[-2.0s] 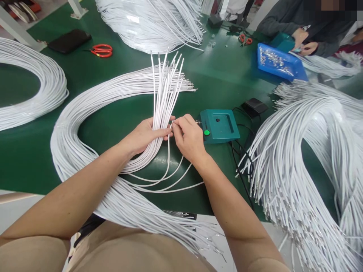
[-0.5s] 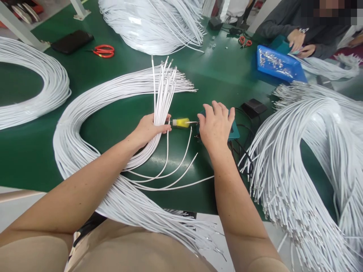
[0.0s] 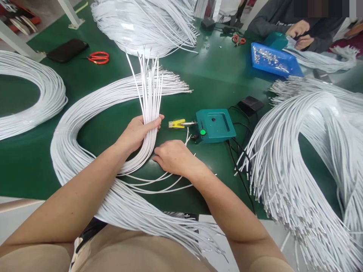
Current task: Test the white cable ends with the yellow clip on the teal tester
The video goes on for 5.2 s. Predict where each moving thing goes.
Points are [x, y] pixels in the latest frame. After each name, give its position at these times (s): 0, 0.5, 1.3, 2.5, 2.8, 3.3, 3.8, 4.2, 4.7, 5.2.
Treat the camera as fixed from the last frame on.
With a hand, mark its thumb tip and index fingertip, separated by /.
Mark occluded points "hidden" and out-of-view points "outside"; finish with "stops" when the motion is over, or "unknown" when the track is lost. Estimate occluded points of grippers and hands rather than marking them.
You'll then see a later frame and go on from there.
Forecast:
bunch of white cables: [151, 121] [160, 127] [158, 127] [155, 125] [154, 125] [155, 124] [155, 123] [157, 124] [159, 124] [152, 122]
left hand: [164, 121]/[163, 117] [171, 135]/[170, 131] [174, 140]/[168, 131] [172, 135]/[162, 126] [171, 135]/[162, 126] [170, 131]/[168, 117] [169, 130]/[167, 119] [169, 129]/[169, 119] [170, 131]/[169, 122] [167, 127]/[165, 116]
right hand: [153, 157]/[161, 160] [169, 123]/[173, 130] [168, 122]/[171, 127] [172, 116]/[168, 125] [172, 115]/[169, 126] [169, 123]/[168, 127] [184, 123]/[181, 121] [184, 125]/[180, 123] [185, 120]/[182, 116] [193, 114]/[196, 104]

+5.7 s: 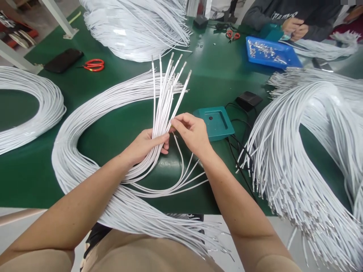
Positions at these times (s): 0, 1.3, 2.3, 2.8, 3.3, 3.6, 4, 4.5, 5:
bunch of white cables: [159, 132] [140, 124] [151, 125] [154, 129] [149, 127] [150, 127] [152, 129] stops
left hand: [170, 136]/[172, 138] [157, 125]/[151, 125] [168, 132]/[159, 131] [171, 138]/[162, 134] [167, 134]/[156, 130] [166, 132]/[162, 119] [166, 135]/[165, 117] [165, 134]/[166, 118] [167, 132]/[165, 119]
right hand: [173, 120]/[172, 126] [159, 242]/[167, 230] [165, 120]/[165, 124] [169, 115]/[167, 129] [168, 116]/[165, 125] [166, 119]/[164, 122] [169, 115]/[165, 125] [166, 122]/[164, 128] [180, 123]/[177, 123]

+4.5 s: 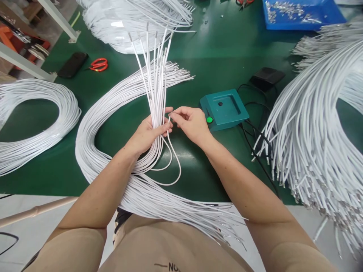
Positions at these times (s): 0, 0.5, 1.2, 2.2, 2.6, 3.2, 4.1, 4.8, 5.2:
bunch of white cables: [158, 122] [160, 121] [162, 121] [163, 128] [150, 118] [156, 121] [163, 125] [155, 120] [159, 122]
left hand: [172, 126]/[171, 109] [174, 124]/[172, 111] [176, 125]/[173, 114] [173, 140]/[175, 125] [164, 119]/[158, 115] [171, 128]/[164, 121] [179, 130]/[174, 125] [171, 125]/[167, 112] [173, 126]/[173, 112]
right hand: [172, 114]/[171, 120] [187, 113]/[185, 114] [198, 102]/[199, 94] [168, 125]/[173, 132] [169, 135]/[169, 140] [169, 116]/[171, 116] [169, 112]/[174, 124] [170, 111]/[170, 115] [174, 116]/[174, 119]

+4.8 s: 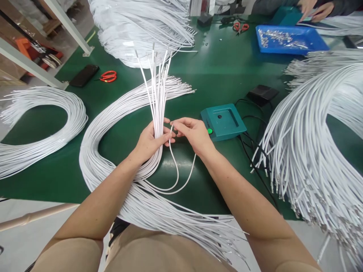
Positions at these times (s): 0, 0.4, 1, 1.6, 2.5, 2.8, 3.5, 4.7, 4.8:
bunch of white cables: [158, 130] [161, 132] [161, 129] [166, 131] [158, 127] [160, 131] [158, 128] [164, 134] [163, 134]
yellow clip: hidden hidden [179, 127] [180, 127] [189, 124] stops
left hand: [173, 135]/[169, 122] [175, 136]/[175, 122] [174, 133]/[172, 122] [178, 134]/[176, 124] [169, 128]/[167, 122] [171, 132]/[168, 126] [172, 131]/[166, 128] [180, 139]/[171, 133] [178, 138]/[170, 133]
right hand: [173, 122]/[172, 125] [176, 127]/[176, 130] [188, 123]/[186, 125] [191, 122]/[189, 121] [173, 170]/[171, 170] [190, 236]/[177, 230] [169, 135]/[173, 141] [173, 126]/[179, 135] [174, 123]/[183, 136]

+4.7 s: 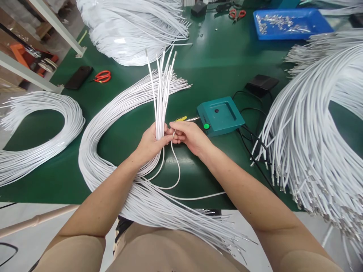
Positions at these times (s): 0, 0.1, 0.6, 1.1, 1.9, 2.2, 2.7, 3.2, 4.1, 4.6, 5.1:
bunch of white cables: [160, 132] [159, 132] [156, 130] [159, 129] [162, 128] [162, 128] [157, 127] [168, 134] [157, 129] [157, 131] [161, 133]
yellow clip: [181, 119] [181, 119] [181, 119] [178, 121] [175, 124] [181, 123] stops
left hand: [176, 136]/[168, 131] [175, 135]/[166, 131] [172, 132]/[167, 119] [171, 132]/[171, 121] [174, 130]/[172, 122] [175, 130]/[172, 123] [171, 130]/[167, 118] [178, 136]/[179, 139] [174, 133]/[166, 127] [174, 133]/[165, 128] [177, 136]/[169, 132]
right hand: [168, 123]/[176, 132] [169, 121]/[179, 133] [170, 120]/[172, 129] [173, 126]/[173, 127] [187, 120]/[185, 126] [193, 112]/[192, 101] [189, 113]/[186, 104] [180, 113]/[185, 119] [171, 122]/[171, 126] [171, 122]/[170, 124] [170, 120]/[172, 131]

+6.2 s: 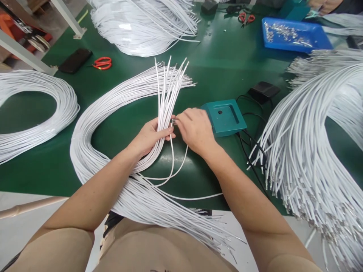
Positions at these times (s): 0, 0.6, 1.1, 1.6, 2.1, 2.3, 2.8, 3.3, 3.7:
bunch of white cables: [163, 125] [163, 124] [164, 123] [158, 123] [158, 120] [167, 124] [151, 117] [162, 127] [158, 125]
left hand: [175, 129]/[175, 118] [176, 127]/[174, 117] [177, 128]/[174, 120] [171, 126]/[167, 113] [169, 122]/[166, 116] [176, 133]/[175, 127] [164, 118]/[157, 114] [178, 133]/[170, 126] [176, 128]/[165, 123]
right hand: [178, 120]/[178, 121] [189, 119]/[185, 121] [201, 109]/[204, 95] [160, 149]/[163, 150] [164, 164]/[171, 172] [178, 117]/[179, 124] [160, 140]/[164, 145] [174, 119]/[174, 124] [175, 118]/[181, 129]

